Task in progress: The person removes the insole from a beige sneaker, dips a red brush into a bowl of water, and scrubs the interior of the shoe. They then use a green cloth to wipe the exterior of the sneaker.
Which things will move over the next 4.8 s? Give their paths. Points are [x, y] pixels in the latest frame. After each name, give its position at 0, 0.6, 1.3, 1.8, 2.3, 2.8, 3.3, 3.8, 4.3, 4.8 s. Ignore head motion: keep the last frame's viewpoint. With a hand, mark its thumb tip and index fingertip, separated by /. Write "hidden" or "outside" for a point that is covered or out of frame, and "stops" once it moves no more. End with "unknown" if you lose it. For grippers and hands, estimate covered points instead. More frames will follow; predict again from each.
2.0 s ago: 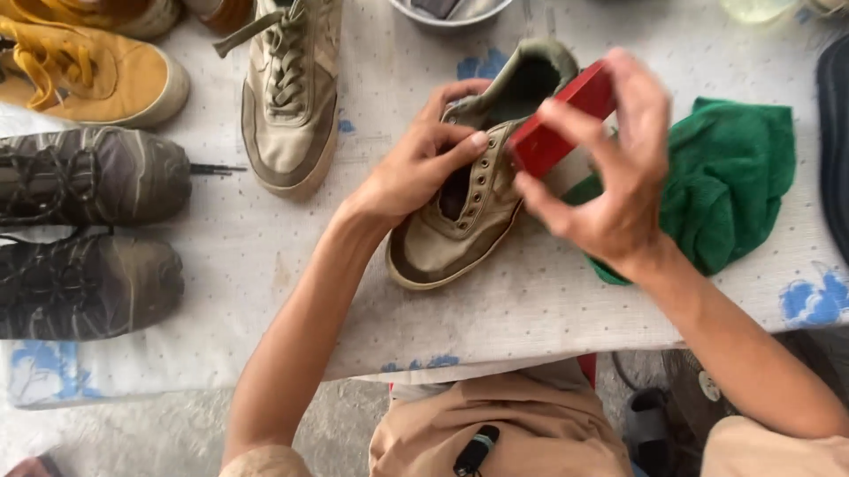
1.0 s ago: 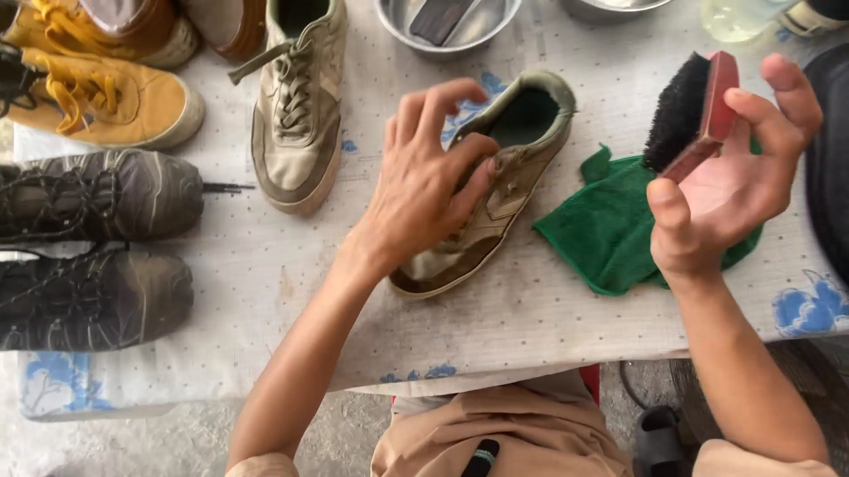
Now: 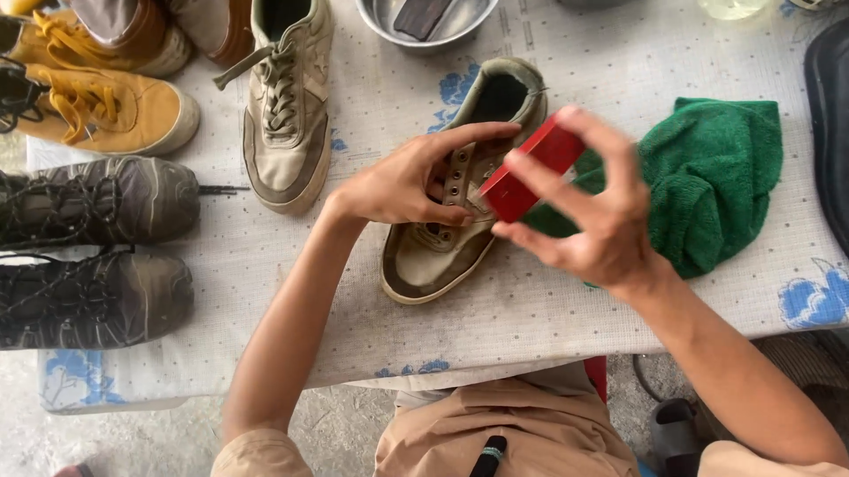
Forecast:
red brush with black bristles: [532, 166] [536, 128] [536, 135] [538, 135] [533, 141] [515, 171] [546, 154] [538, 146] [525, 146] [502, 161]
left hand: [472, 219]/[515, 125] [467, 219]/[498, 117] [466, 218]/[507, 107] [463, 219]/[503, 121] [461, 217]/[503, 122] [476, 218]/[506, 116] [479, 216]/[507, 116] [478, 218]/[500, 114] stops
right hand: [496, 230]/[514, 157] [500, 194]/[511, 131] [509, 197]/[514, 140] [502, 206]/[513, 142] [489, 212]/[504, 146] [496, 205]/[515, 143] [506, 194]/[530, 139] [490, 200]/[518, 140] [486, 203]/[511, 139] [476, 196]/[500, 133]

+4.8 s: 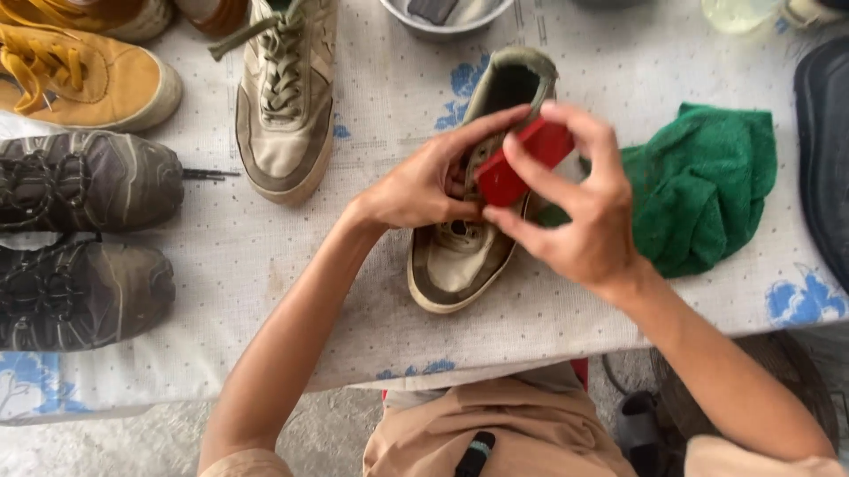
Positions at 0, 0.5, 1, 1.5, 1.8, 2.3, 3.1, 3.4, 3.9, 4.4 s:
red brush with black bristles: [524, 160] [551, 152] [561, 118] [552, 101] [531, 128] [546, 126] [569, 109] [528, 151] [531, 138] [550, 124]
left hand: [492, 215]/[525, 109] [492, 217]/[526, 110] [494, 217]/[523, 107] [487, 214]/[512, 109] [488, 216]/[504, 109] [486, 215]/[511, 105] [486, 213]/[515, 116] [488, 211]/[513, 112] [486, 210]/[503, 109] [487, 212]/[512, 112]
right hand: [495, 195]/[525, 133] [518, 181]/[542, 122] [512, 182]/[536, 120] [502, 174]/[519, 112] [501, 175]/[515, 108] [511, 170]/[532, 105] [503, 166]/[543, 103] [500, 181]/[533, 114] [488, 167]/[532, 99] [505, 161]/[546, 101]

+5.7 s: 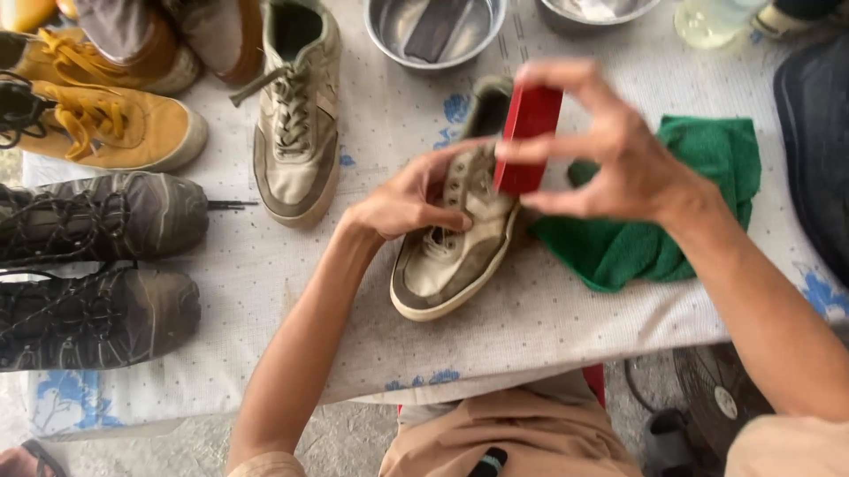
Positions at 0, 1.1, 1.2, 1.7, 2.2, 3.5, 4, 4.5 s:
red brush with black bristles: [527, 135] [551, 121] [533, 155] [537, 144] [552, 133] [534, 126] [533, 123] [549, 147]
right hand: [523, 190]/[512, 144] [499, 178]/[524, 121] [502, 179]/[530, 123] [499, 180]/[529, 121] [500, 180]/[532, 125] [490, 182]/[509, 123] [524, 187]/[521, 128] [538, 198]/[538, 142]

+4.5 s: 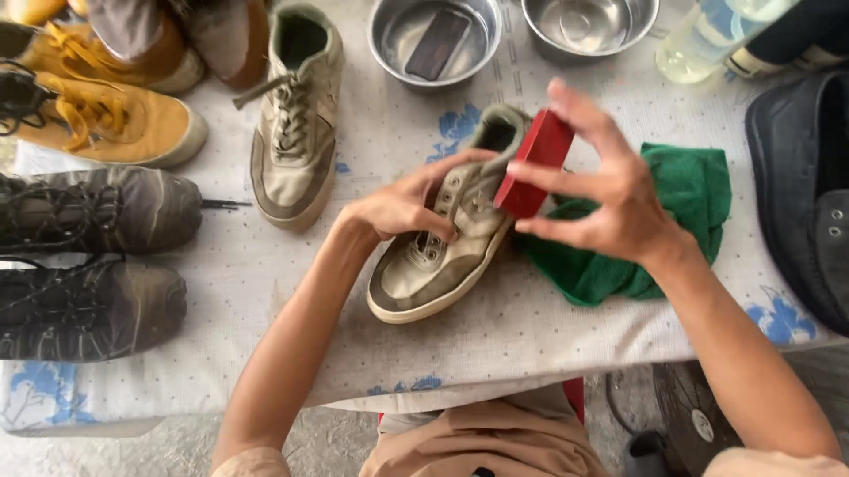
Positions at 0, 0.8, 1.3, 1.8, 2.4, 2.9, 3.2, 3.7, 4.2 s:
red brush with black bristles: [533, 163] [556, 136] [582, 118] [565, 137] [580, 128] [574, 122] [539, 149] [548, 139] [547, 140]
left hand: [452, 236]/[501, 156] [469, 234]/[511, 156] [466, 256]/[517, 157] [463, 244]/[516, 128] [467, 245]/[536, 119] [465, 240]/[529, 117] [463, 240]/[524, 116] [469, 243]/[527, 113] [471, 241]/[525, 109]
right hand: [522, 211]/[523, 157] [533, 188]/[543, 127] [563, 167]/[584, 101] [538, 187]/[554, 129] [544, 188]/[562, 123] [537, 194]/[551, 133] [529, 199]/[535, 137] [538, 175]/[547, 116] [529, 175]/[543, 114]

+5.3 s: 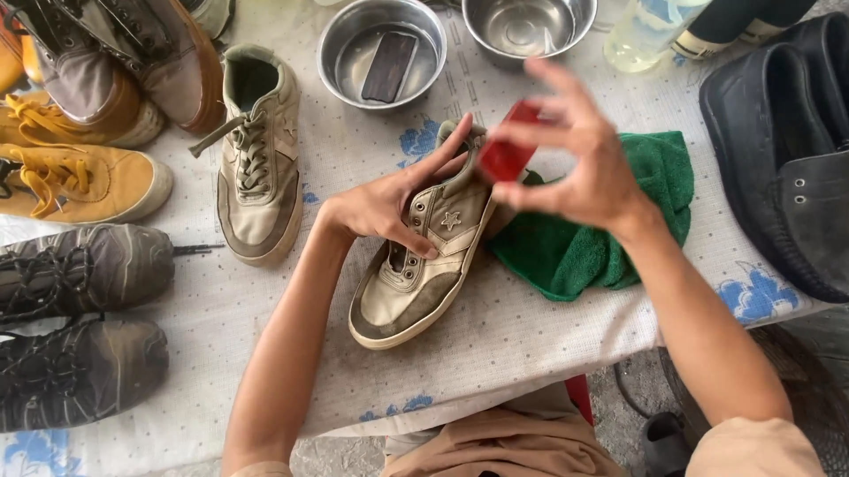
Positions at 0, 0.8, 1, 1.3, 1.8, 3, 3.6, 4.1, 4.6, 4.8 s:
red brush with black bristles: [509, 142] [512, 147] [514, 182] [505, 161] [495, 171] [565, 121] [583, 111] stops
green cloth: [590, 232] [590, 232] [590, 232] [590, 232] [590, 232] [590, 232] [590, 232] [613, 204] [564, 207] [566, 205]
left hand: [441, 258]/[470, 123] [444, 259]/[476, 126] [443, 258]/[473, 127] [442, 254]/[472, 123] [436, 255]/[466, 126] [416, 263]/[457, 129] [418, 255]/[452, 130] [429, 248]/[475, 134] [484, 168]/[483, 122] [467, 153]/[488, 119]
right hand: [499, 186]/[498, 127] [517, 213]/[500, 158] [519, 227]/[498, 173] [503, 215]/[493, 160] [483, 216]/[479, 161] [561, 149]/[597, 108] [565, 212]/[596, 152] [628, 192]/[634, 162] [507, 181]/[496, 134] [508, 190]/[499, 144]

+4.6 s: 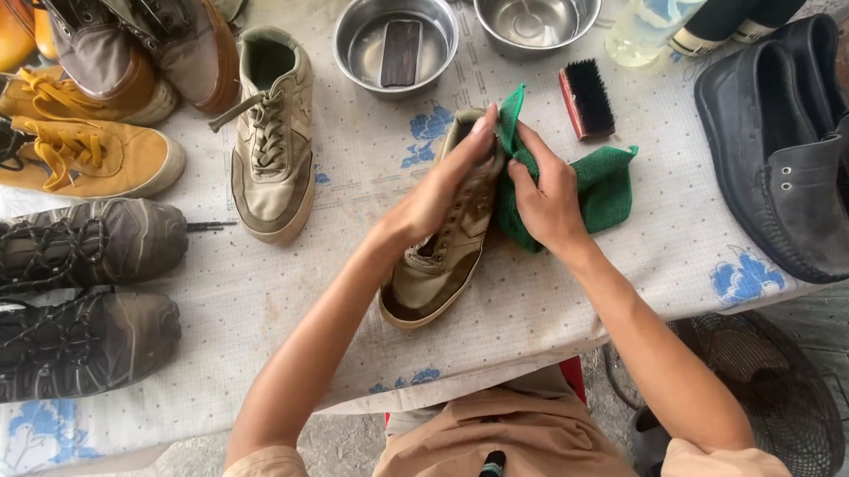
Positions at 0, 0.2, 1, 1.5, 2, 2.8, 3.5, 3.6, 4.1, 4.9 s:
green cloth: [570, 183] [574, 181] [579, 255] [589, 213] [577, 240] [565, 247] [587, 230] [586, 232] stops
left hand: [497, 143]/[493, 103] [484, 125]/[499, 99] [421, 120]/[483, 92] [422, 123]/[483, 93] [425, 130]/[486, 102] [422, 138]/[464, 97] [510, 170]/[466, 97] [513, 179]/[466, 97] [502, 154]/[467, 96] [478, 137]/[460, 95]
right hand: [514, 161]/[505, 115] [515, 171]/[507, 126] [522, 244]/[505, 197] [504, 191]/[496, 141] [497, 258]/[480, 209] [491, 263]/[473, 224] [478, 250]/[475, 202] [481, 257]/[474, 213] [487, 245]/[487, 206] [461, 265]/[467, 214]

